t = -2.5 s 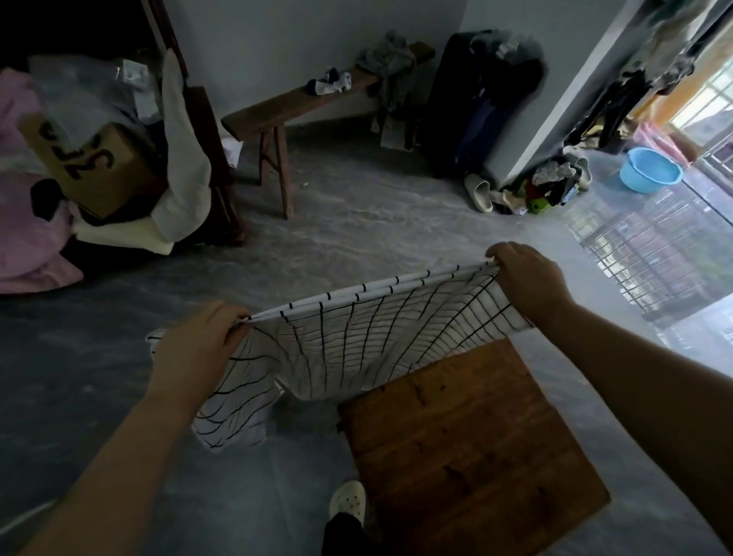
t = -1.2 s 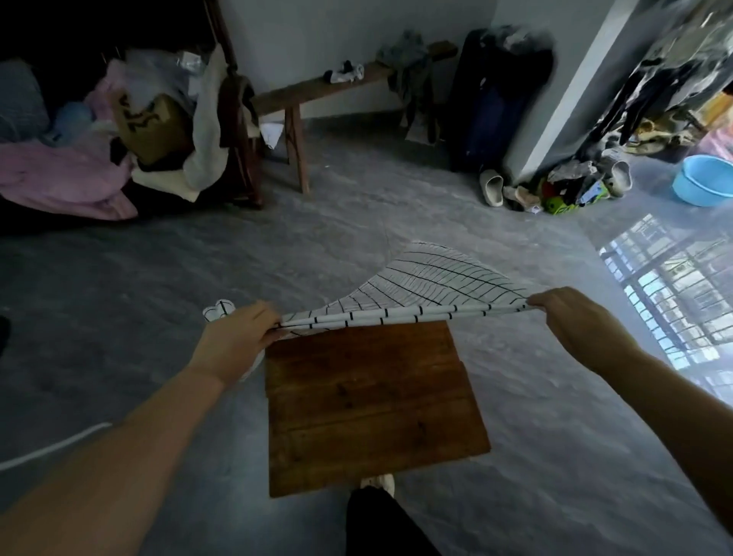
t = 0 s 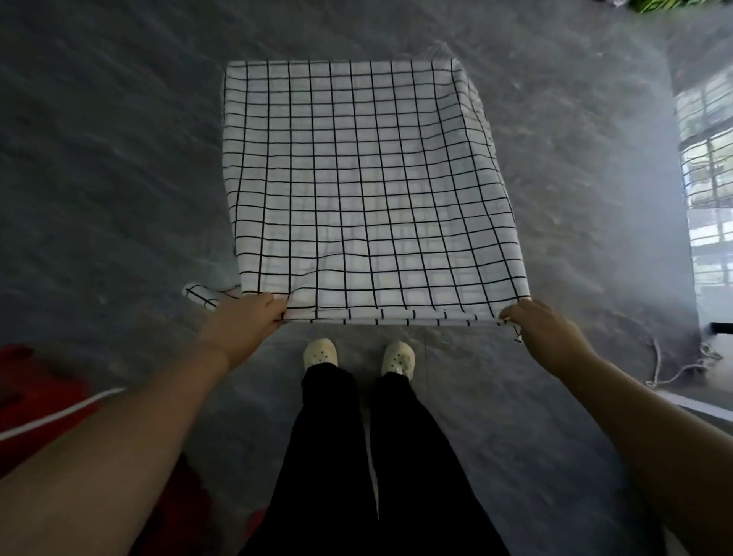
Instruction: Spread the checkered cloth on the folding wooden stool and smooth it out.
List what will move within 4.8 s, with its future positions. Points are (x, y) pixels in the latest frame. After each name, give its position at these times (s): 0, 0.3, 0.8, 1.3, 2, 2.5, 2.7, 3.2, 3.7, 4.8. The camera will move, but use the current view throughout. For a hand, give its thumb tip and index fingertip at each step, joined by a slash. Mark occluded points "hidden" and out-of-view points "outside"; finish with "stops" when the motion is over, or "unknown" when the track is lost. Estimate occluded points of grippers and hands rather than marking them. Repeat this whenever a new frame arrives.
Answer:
white checkered cloth: (366, 195) (359, 203) (345, 181) (359, 133) (365, 124) (367, 122) (375, 109) (372, 112) (384, 122) (367, 128)
left hand: (282, 321)/(277, 314) (291, 336)/(290, 329) (304, 299)/(301, 272) (315, 224)/(306, 186) (420, 147)/(417, 125) (422, 153)/(418, 128) (421, 155)/(418, 128) (420, 158)/(417, 131) (421, 156)/(420, 128) (389, 185)/(388, 161)
right hand: (530, 330)/(502, 317) (501, 336)/(479, 329) (446, 291)/(439, 282) (403, 207)/(412, 167) (443, 145)/(458, 126) (462, 122)/(449, 133) (465, 71)/(474, 62) (448, 85)/(469, 67) (468, 219)/(475, 208) (444, 233)/(447, 208)

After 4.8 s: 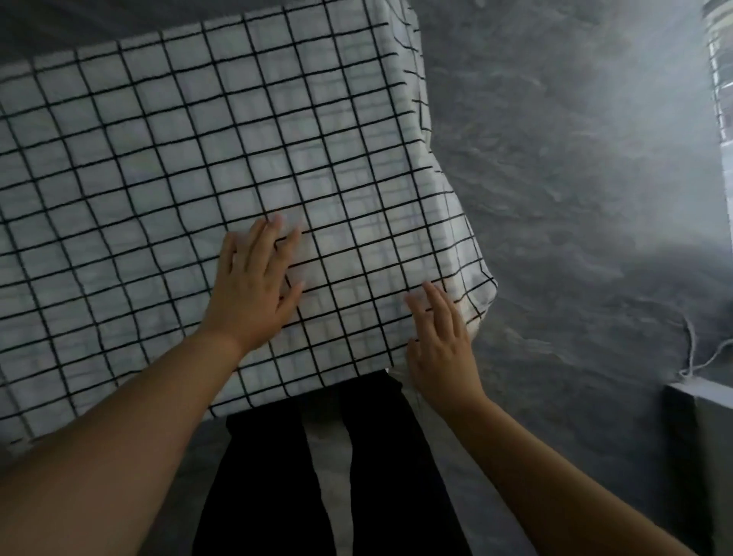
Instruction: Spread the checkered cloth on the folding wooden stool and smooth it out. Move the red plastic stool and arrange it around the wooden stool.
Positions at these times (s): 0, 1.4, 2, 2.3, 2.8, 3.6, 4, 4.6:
white checkered cloth: (212, 212) (245, 193) (237, 208) (228, 210) (248, 195) (251, 222) stops
left hand: (301, 280)/(293, 231) (20, 428)/(25, 420) (23, 453)/(17, 438) outside (99, 430)/(46, 382) outside outside outside
right hand: (415, 337)/(413, 293) (72, 426)/(47, 389) (52, 443)/(27, 397) (53, 436)/(32, 381) (87, 397)/(74, 339) outside outside outside

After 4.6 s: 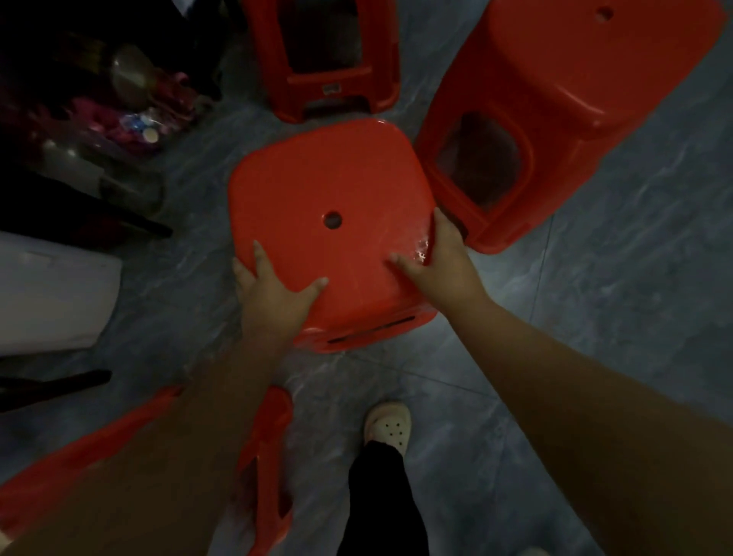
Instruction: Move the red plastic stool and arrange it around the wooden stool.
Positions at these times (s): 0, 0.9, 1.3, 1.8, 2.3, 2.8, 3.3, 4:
red plastic stool: (332, 229) outside outside outside outside outside outside outside
left hand: (326, 276)/(254, 239) outside outside outside outside outside outside outside
right hand: (382, 251)/(431, 207) outside outside outside outside outside outside outside

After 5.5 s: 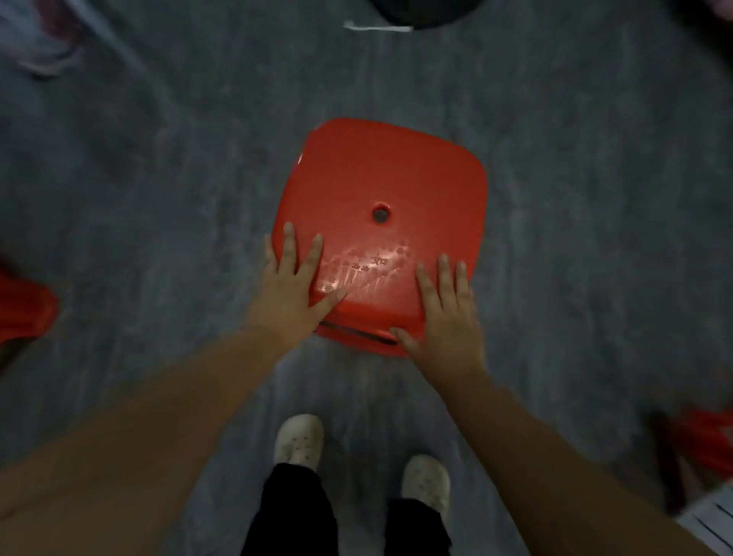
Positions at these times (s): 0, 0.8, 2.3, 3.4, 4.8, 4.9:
red plastic stool: (380, 224) (696, 353) hidden (606, 397) stops
red plastic stool: (23, 307) hidden outside outside outside outside
left hand: (345, 288)/(315, 231) (621, 386)/(625, 322) outside outside outside outside
right hand: (390, 328)/(423, 264) (638, 446)/(721, 417) outside (23, 487)/outside outside outside

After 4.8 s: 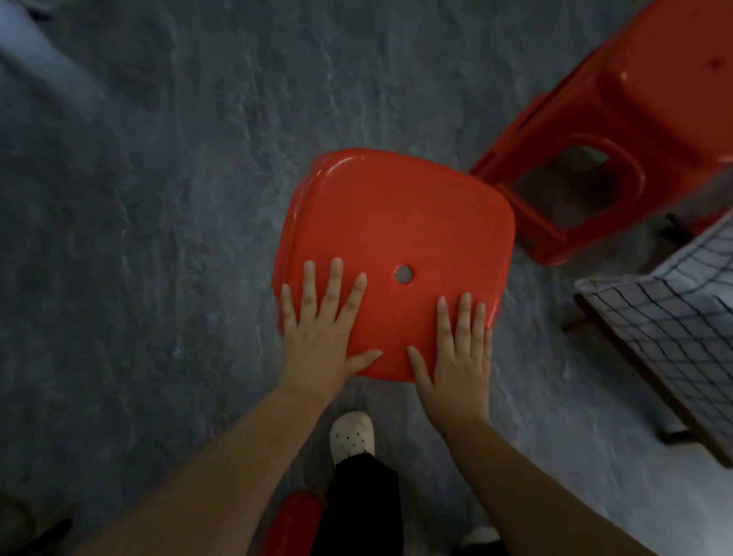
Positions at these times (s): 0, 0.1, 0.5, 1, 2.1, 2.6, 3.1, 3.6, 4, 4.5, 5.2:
red plastic stool: (399, 266) (423, 267) (505, 241) (546, 269) outside outside outside outside outside stops
red stool with floral printed seat: (295, 527) (295, 527) (295, 527) (295, 527) (295, 527) (295, 527) (295, 527) (295, 527) (295, 527) (295, 527) outside
left hand: (380, 352)/(358, 274) (397, 349)/(384, 268) (469, 297)/(477, 214) (527, 316)/(520, 210) outside outside outside outside outside outside outside
right hand: (413, 344)/(445, 298) (430, 345)/(466, 303) (501, 308)/(582, 304) (559, 339)/(567, 338) outside outside outside outside outside outside outside

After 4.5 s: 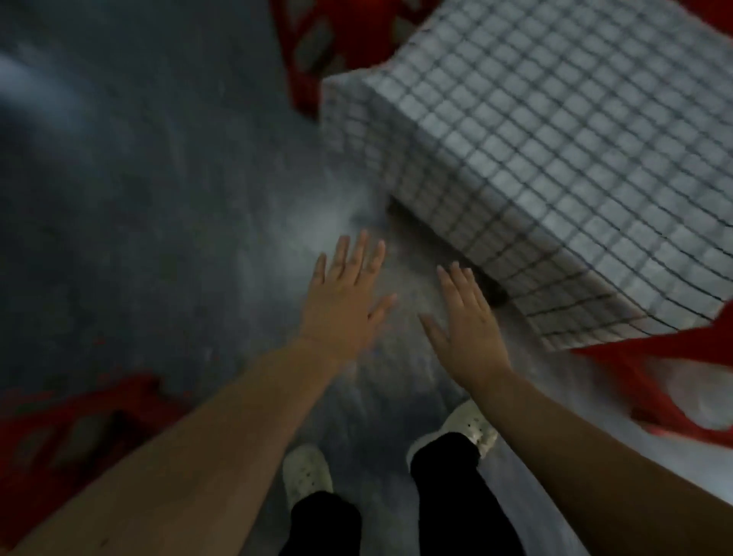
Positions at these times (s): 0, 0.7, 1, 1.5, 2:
red stool with floral printed seat: (69, 447) outside outside outside (337, 279)
left hand: (391, 292)/(377, 239) outside outside (72, 472)/(8, 479) (359, 341)/(294, 314)
right hand: (419, 310)/(441, 266) outside outside (129, 387)/(116, 336) (413, 279)/(427, 224)

